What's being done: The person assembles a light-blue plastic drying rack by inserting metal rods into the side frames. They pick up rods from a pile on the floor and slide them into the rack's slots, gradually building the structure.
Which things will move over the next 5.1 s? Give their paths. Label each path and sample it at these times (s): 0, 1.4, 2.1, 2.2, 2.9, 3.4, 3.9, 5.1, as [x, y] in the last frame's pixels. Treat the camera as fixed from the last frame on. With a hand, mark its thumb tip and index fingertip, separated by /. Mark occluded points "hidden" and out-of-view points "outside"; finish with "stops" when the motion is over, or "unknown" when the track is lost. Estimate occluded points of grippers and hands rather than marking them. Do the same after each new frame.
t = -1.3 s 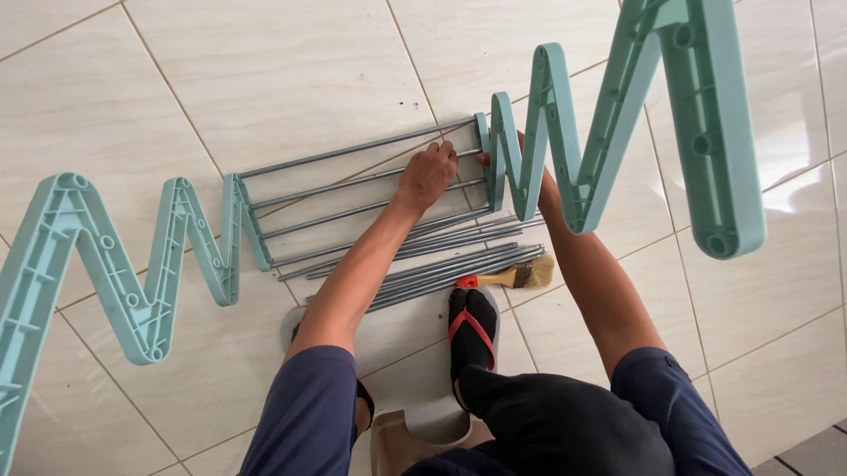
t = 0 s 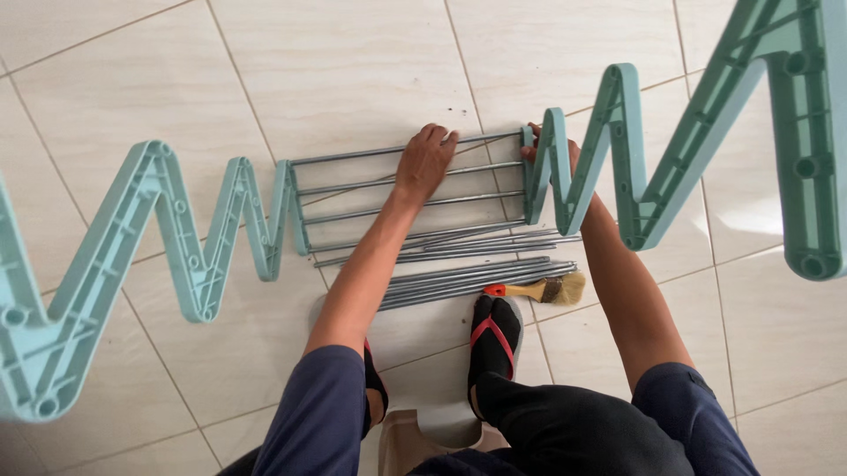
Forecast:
light-blue zigzag plastic side frame: [180, 245] [243, 226] [200, 226] [216, 223] [198, 208] [207, 206] [229, 210] [209, 217]
light-blue zigzag plastic side frame: [589, 159] [598, 161] [590, 150] [594, 150] [607, 147] [616, 138] [613, 135] [603, 130]
left hand: [449, 150]/[454, 129] [279, 190]/[281, 189] [283, 186]/[285, 187] [283, 186]/[285, 187] [283, 195]/[286, 197] [290, 196]/[293, 199] [293, 202]/[296, 205] [386, 263]/[397, 245]
right hand: [521, 148]/[534, 130] [526, 150]/[535, 129] [524, 142]/[535, 158] [528, 142]/[537, 157] [553, 157]/[552, 151] [551, 162]/[547, 147] [547, 156]/[544, 154] [443, 251]/[436, 239]

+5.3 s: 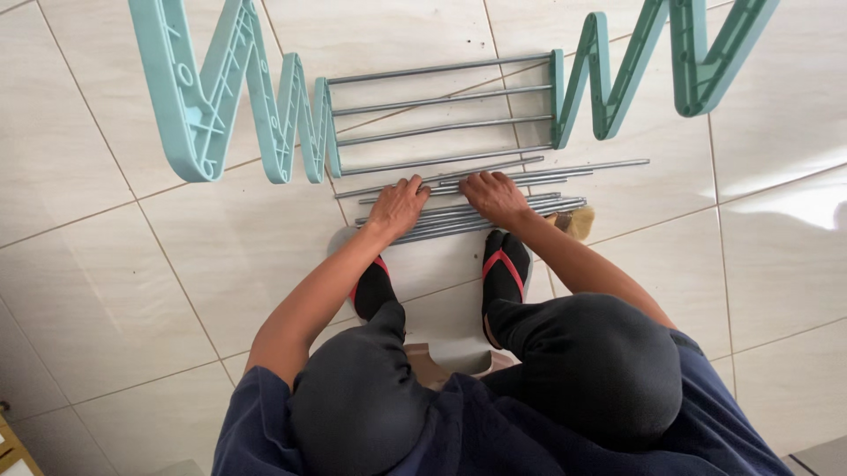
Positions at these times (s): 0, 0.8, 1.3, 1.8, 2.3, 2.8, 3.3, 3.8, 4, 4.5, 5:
light-blue zigzag plastic side frame: [262, 106] [262, 106] [262, 106] [262, 106] [262, 106] [262, 106] [262, 106] [289, 137] [289, 133] [296, 126] [295, 129]
gray metal rod: hidden hidden [481, 217] [483, 225] [505, 194] [499, 151] [494, 168] [478, 176] [474, 181] stops
left hand: [414, 202]/[425, 191] [400, 215]/[414, 207] [419, 224]/[417, 213] [394, 235]/[390, 227] [383, 255]/[376, 252] [366, 223]/[368, 211] [352, 212]/[348, 214] [341, 203]/[326, 196] stops
right hand: [472, 197]/[464, 185] [469, 205]/[469, 198] [468, 226]/[465, 214] [512, 243]/[503, 222] [471, 239]/[455, 225] [410, 203]/[401, 199] [402, 184]/[400, 178] [387, 193]/[384, 187] stops

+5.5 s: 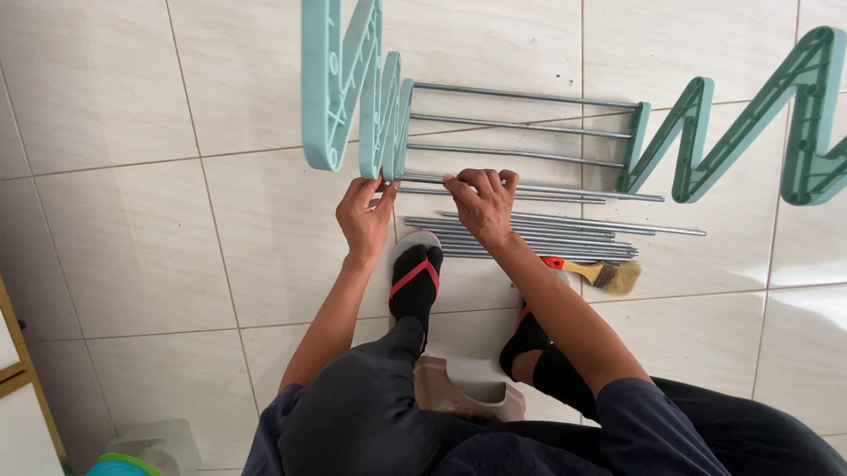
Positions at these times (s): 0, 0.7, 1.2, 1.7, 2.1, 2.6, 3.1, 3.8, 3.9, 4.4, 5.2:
light-blue zigzag plastic side frame: [371, 103] [383, 107] [381, 108] [386, 101] [420, 88] stops
light-blue zigzag plastic side frame: [744, 130] [744, 130] [744, 130] [744, 130] [744, 130] [744, 130] [761, 119] [758, 122] [759, 121] [758, 121] [752, 115]
left hand: [396, 184]/[386, 169] [395, 186]/[386, 174] [396, 184]/[388, 174] [399, 183]/[387, 178] [485, 207]/[478, 200] [549, 200]/[571, 174] [524, 184]/[544, 176] [532, 181]/[550, 173] [532, 181]/[550, 173] [526, 181]/[548, 172] [522, 185]/[547, 176]
right hand: [451, 184]/[445, 179] [446, 181]/[443, 176] [444, 181]/[444, 177] [447, 187]/[440, 163] [541, 239]/[531, 226] [688, 203]/[725, 181] [686, 193]/[683, 179] [687, 198]/[682, 180] [687, 198]/[682, 180] [686, 195]/[682, 178] [684, 189]/[688, 171]

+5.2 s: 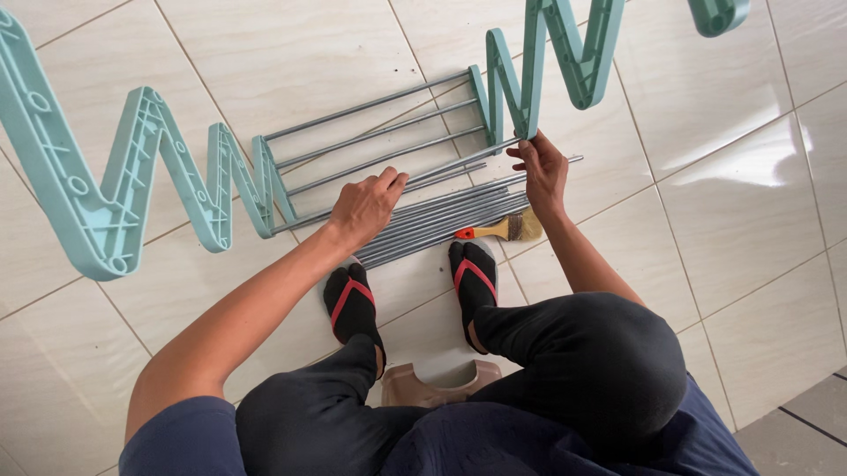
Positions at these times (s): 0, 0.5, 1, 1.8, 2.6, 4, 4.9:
left hand: [384, 194]/[403, 177] [384, 190]/[401, 175] [348, 210]/[353, 190] [273, 233]/[253, 204] [272, 233]/[254, 204] [272, 232]/[237, 201] [277, 241]/[254, 231]
right hand: [523, 141]/[523, 123] [520, 145]/[521, 127] [513, 166]/[529, 157] [296, 225]/[292, 217] [296, 224]/[294, 215] [515, 146]/[526, 124] [481, 186]/[479, 184]

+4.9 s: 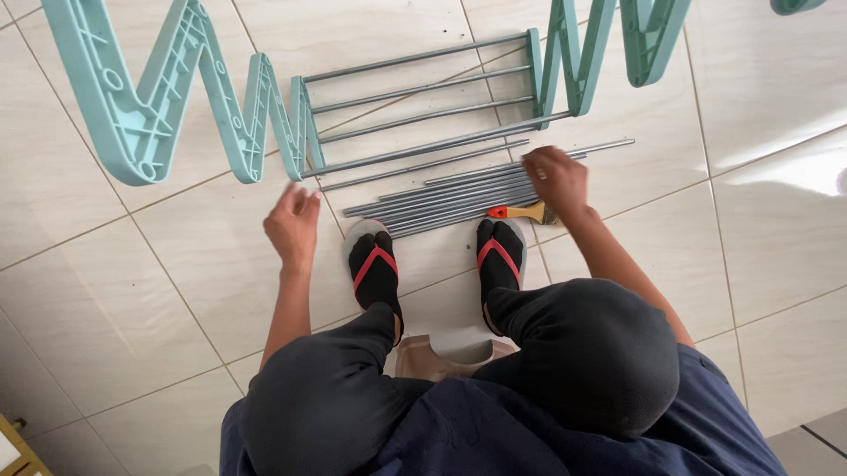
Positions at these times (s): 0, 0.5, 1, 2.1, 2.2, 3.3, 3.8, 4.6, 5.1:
light-blue zigzag plastic side frame: [222, 99] [222, 99] [222, 99] [222, 99] [222, 99] [222, 107] [222, 104] [226, 109] [238, 116]
gray metal rod: hidden hidden [467, 184] [509, 130] [499, 115] [428, 56] [431, 53] [428, 55] [426, 34]
left hand: [317, 194]/[296, 182] [366, 194]/[371, 179] [380, 211]/[379, 204] [343, 189]/[334, 171] [332, 185]/[323, 175] [272, 119]/[244, 105] [318, 141]/[316, 112] [309, 142]/[311, 109] [299, 149]/[313, 120]
right hand: [527, 161]/[525, 158] [470, 173]/[456, 158] [485, 199]/[483, 184] [461, 136]/[434, 115] [449, 124]/[426, 105] [377, 66]/[374, 61] [375, 63]/[372, 61] [375, 63]/[373, 60] [365, 54]/[370, 51]

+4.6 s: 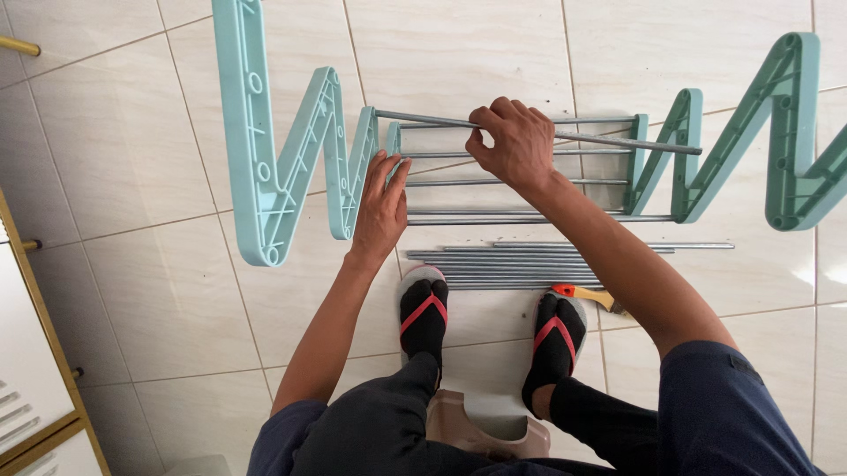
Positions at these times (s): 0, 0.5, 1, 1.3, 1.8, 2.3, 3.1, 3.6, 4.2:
gray metal rod: [535, 131] [538, 111] [532, 109] [531, 111] [533, 104] [534, 111] [527, 108] stops
left hand: [398, 190]/[407, 162] [387, 195]/[407, 172] [389, 194]/[410, 182] [388, 196]/[407, 183] [460, 201]/[470, 183] [558, 132]/[569, 121] [519, 119]/[560, 97] stops
right hand: [480, 129]/[478, 127] [472, 119]/[477, 117] [466, 114]/[474, 116] [464, 117]/[475, 115] [501, 184]/[495, 159] [730, 212]/[730, 211] [681, 120]/[688, 91] [683, 120]/[689, 91] [688, 113]/[691, 87]

